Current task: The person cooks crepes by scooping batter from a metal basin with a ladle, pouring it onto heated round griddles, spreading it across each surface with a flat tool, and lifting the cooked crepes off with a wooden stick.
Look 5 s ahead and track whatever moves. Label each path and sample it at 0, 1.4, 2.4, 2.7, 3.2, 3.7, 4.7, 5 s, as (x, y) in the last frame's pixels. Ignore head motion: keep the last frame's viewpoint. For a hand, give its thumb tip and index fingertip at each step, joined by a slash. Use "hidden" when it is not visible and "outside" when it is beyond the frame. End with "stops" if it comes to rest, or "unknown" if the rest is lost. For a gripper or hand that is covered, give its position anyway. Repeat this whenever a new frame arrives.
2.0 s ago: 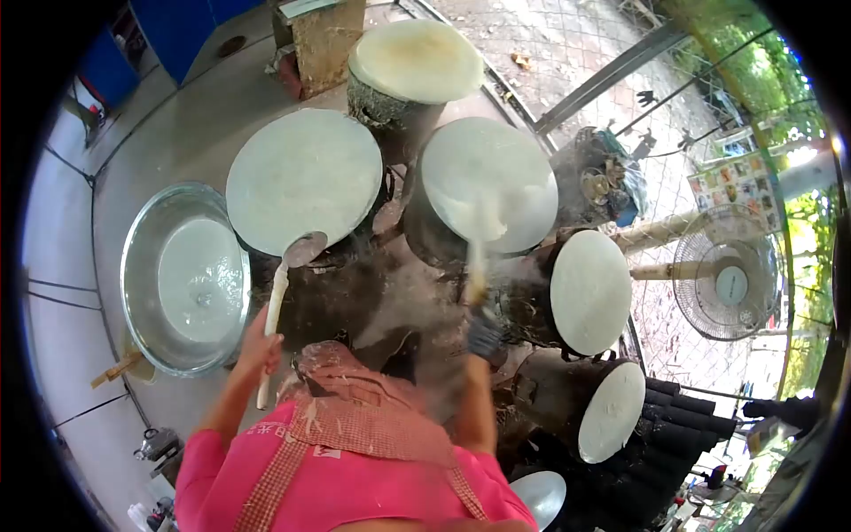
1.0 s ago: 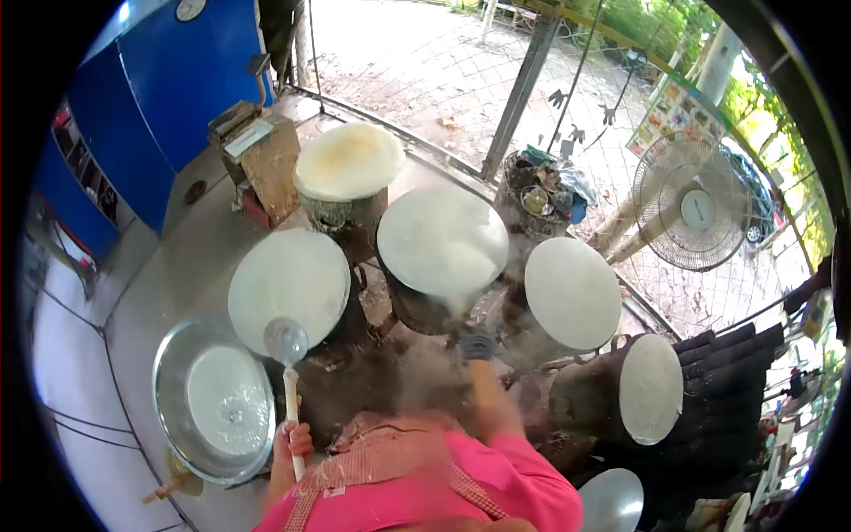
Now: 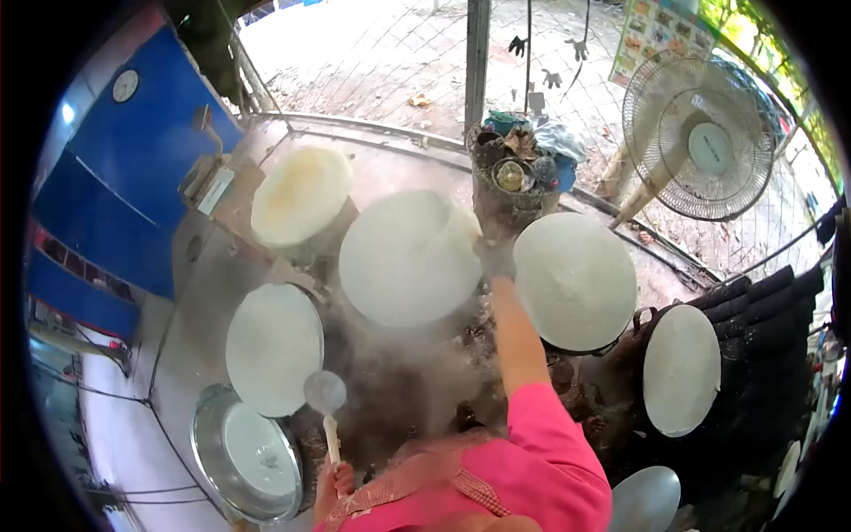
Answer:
metal ladle with pale handle: (330, 423) (355, 302) (475, 359) (541, 283) (518, 285) (512, 286) (368, 448) (320, 522)
long flat spreader with wooden handle: (473, 242) (487, 271) (539, 341) (586, 314) (563, 311) (541, 317) (452, 369) (421, 385)
left hand: (330, 453)/(336, 466) (365, 318)/(366, 323) (473, 361)/(471, 370) (541, 289)/(543, 296) (524, 300)/(526, 302) (511, 297)/(510, 307) (365, 458)/(363, 474) (321, 526)/(324, 528)
right hand: (474, 254)/(480, 256) (501, 323)/(509, 323) (553, 406)/(555, 392) (588, 375)/(590, 364) (586, 352)/(584, 350) (554, 369)/(550, 363) (599, 366)/(603, 366) (472, 431)/(475, 433)

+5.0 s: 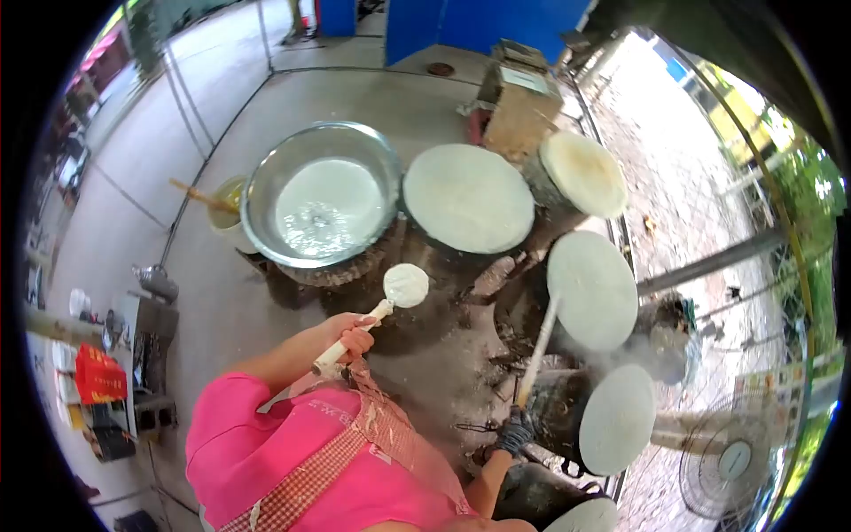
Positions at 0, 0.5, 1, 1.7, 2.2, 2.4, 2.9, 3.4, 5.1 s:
metal ladle with pale handle: (378, 314) (270, 208) (280, 207) (195, 37) (235, 127) (282, 107) (396, 377) outside outside
long flat spreader with wooden handle: (540, 348) (346, 208) (305, 200) (299, 55) (296, 186) (338, 193) (384, 426) outside outside
left hand: (371, 316)/(371, 320) (269, 218)/(270, 221) (282, 215)/(283, 216) (185, 55)/(197, 50) (230, 131)/(230, 136) (249, 136)/(261, 133) (371, 354)/(346, 343) outside (487, 514)/(498, 526)
right hand: (518, 407)/(513, 411) (364, 232)/(379, 235) (316, 215)/(329, 220) (304, 111)/(323, 106) (298, 249)/(303, 252) (302, 278)/(306, 283) (299, 454)/(312, 460) outside outside

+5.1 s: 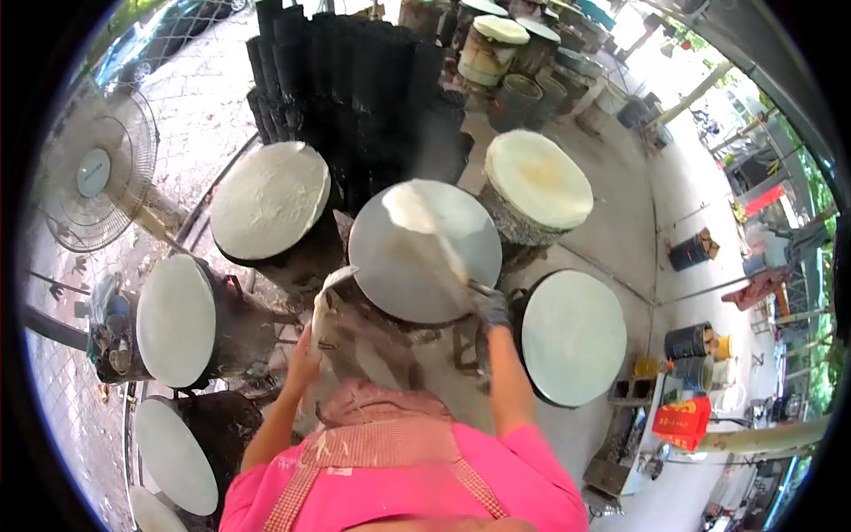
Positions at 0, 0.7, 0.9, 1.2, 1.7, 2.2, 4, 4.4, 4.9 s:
metal ladle with pale handle: (320, 303) (314, 340) (313, 347) (308, 359) (306, 376) (306, 392) (271, 425) (291, 410) (319, 385)
long flat spreader with wooden handle: (445, 246) (448, 250) (432, 227) (441, 225) (411, 246) (414, 262) (414, 308) (418, 318) (482, 296)
left hand: (317, 357)/(312, 327) (327, 384)/(312, 359) (327, 389)/(313, 366) (323, 401)/(308, 379) (328, 411)/(311, 392) (333, 423)/(312, 406) (273, 456)/(276, 470) (287, 445)/(288, 460) (309, 415)/(315, 430)
right hand: (466, 287)/(464, 290) (486, 273)/(483, 282) (478, 257)/(478, 265) (477, 246)/(478, 255) (479, 262)/(471, 263) (491, 251)/(485, 248) (437, 342)/(444, 344) (447, 347)/(450, 345) (486, 339)/(487, 338)

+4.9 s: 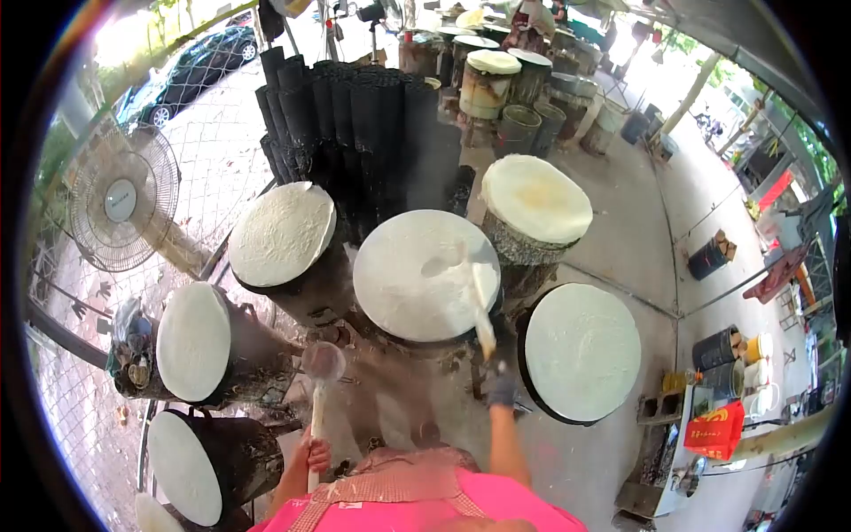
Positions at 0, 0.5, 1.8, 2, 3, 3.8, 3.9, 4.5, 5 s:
metal ladle with pale handle: (319, 396) (309, 404) (391, 313) (327, 338) (258, 225) (278, 205) (276, 205) (223, 221) (217, 366)
long flat spreader with wooden handle: (481, 313) (455, 311) (432, 312) (407, 304) (320, 223) (308, 209) (310, 207) (299, 202) (256, 254)
left hand: (309, 425)/(313, 439) (302, 433)/(305, 441) (397, 325)/(398, 333) (338, 354)/(340, 350) (264, 226)/(263, 230) (284, 207)/(287, 207) (282, 207)/(285, 207) (223, 229)/(215, 237) (222, 378)/(226, 377)
right hand: (487, 355)/(490, 355) (470, 324)/(471, 325) (458, 373)/(465, 376) (437, 376)/(443, 366) (343, 269)/(344, 260) (319, 239)/(327, 239) (319, 237)/(328, 237) (312, 245)/(318, 239) (301, 282)/(299, 277)

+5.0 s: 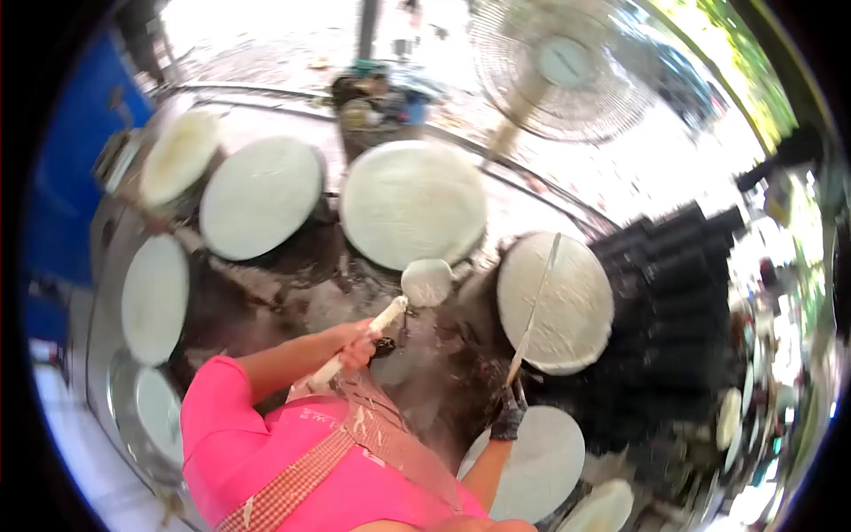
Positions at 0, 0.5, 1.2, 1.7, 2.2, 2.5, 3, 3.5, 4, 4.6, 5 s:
metal ladle with pale handle: (388, 315) (263, 376) (229, 379) (198, 419) (182, 427) (160, 404) (155, 410) (173, 464) (185, 480) (174, 451) (152, 403)
long flat spreader with wooden handle: (535, 313) (420, 336) (336, 257) (245, 140) (155, 60) (138, 135) (137, 232) (114, 246) (64, 272) (75, 161) (96, 192)
thin round pale crepe: (412, 205) (412, 205) (407, 201) (341, 129) (150, 142) (163, 154) (156, 173) (156, 173) (156, 173) hidden hidden
thin round crepe with a browned spot: (154, 299) (154, 299) (154, 299) (154, 299) (154, 299) (154, 299) (154, 299) (150, 309) (118, 327) (125, 230) (138, 158)
left hand: (375, 327)/(377, 335) (259, 387)/(257, 396) (228, 396)/(223, 414) (203, 432)/(205, 429) (190, 441)/(196, 455) (167, 419)/(170, 429) (162, 425)/(159, 417) (181, 472)/(187, 485) (193, 488)/(194, 489) (181, 459)/(189, 471) (159, 419)/(163, 428)
right hand: (507, 386)/(512, 377) (439, 404)/(453, 401) (414, 252)/(412, 244) (300, 91)/(303, 82) (168, 87)/(170, 91) (198, 131)/(200, 135) (164, 238)/(172, 229) (144, 250)/(148, 239) (97, 278)/(101, 263) (107, 166)/(111, 163) (124, 144)/(127, 142)

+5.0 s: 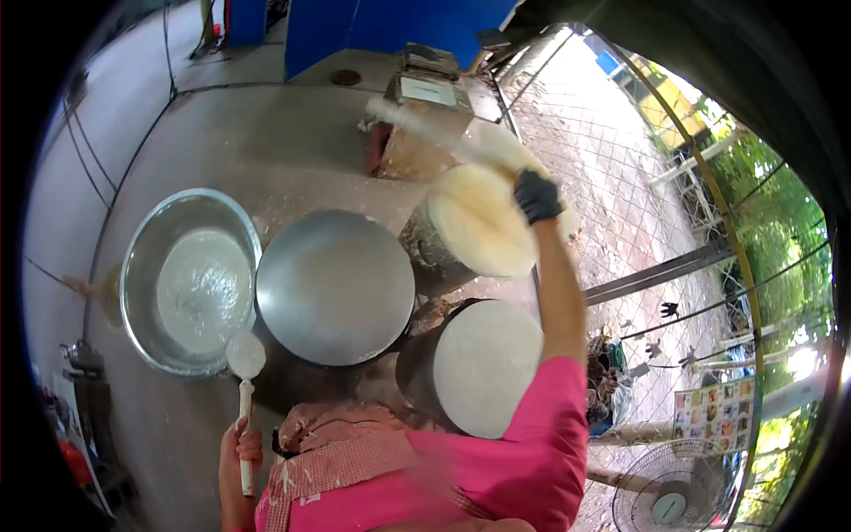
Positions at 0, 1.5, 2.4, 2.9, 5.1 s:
metal ladle with pale handle: (246, 396) (151, 323) (109, 258) hidden (229, 289)
long flat spreader with wooden handle: (445, 137) (193, 287) (169, 277) (96, 159) (357, 311)
thin round crepe with a browned spot: (503, 202) (485, 218) stops
left hand: (239, 420)/(238, 440) (158, 331)/(159, 334) (107, 276)/(112, 274) unknown
right hand: (522, 181)/(523, 184) (221, 297)/(231, 292) (185, 313)/(196, 308) (136, 264)/(136, 256) (342, 346)/(345, 349)

